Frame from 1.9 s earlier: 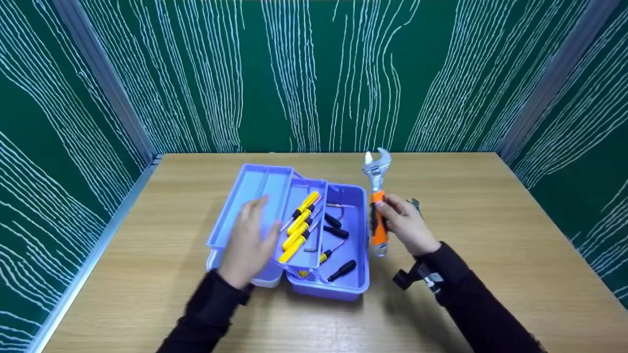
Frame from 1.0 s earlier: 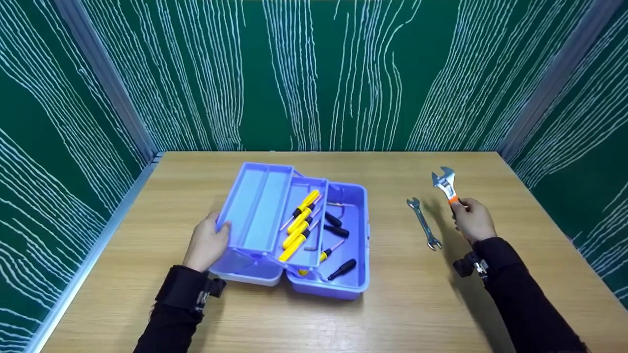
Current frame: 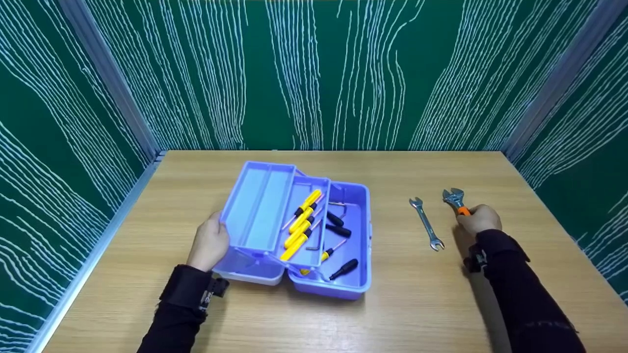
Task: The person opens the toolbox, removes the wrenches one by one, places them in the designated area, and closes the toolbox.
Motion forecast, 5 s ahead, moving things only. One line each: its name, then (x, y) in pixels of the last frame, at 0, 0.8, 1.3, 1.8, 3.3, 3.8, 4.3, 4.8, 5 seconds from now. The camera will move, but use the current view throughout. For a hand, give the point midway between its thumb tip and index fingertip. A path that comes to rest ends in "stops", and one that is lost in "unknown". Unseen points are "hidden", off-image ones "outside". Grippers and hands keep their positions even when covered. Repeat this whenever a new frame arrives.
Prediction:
left hand: (236, 215) (235, 215) (234, 215) (235, 215) (237, 240) (236, 235) (234, 224) (237, 209) (244, 202)
right hand: (477, 215) (482, 225) (450, 193) (388, 216) (377, 227) stops

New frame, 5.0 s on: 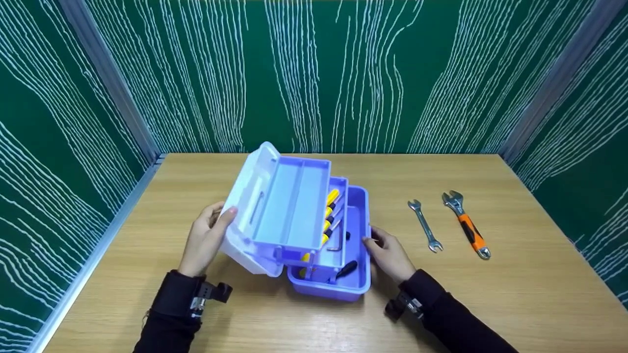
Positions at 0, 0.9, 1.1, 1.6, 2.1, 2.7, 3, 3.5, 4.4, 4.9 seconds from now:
purple toolbox with white lid: (303, 226) (325, 225) (325, 226) (328, 229) stops
left hand: (244, 203) (311, 205) (331, 212) (369, 235) (382, 250) stops
right hand: (375, 229) (379, 228) (380, 228) (380, 229) (381, 227) (381, 228) (387, 226) (377, 236) (396, 224) (389, 220)

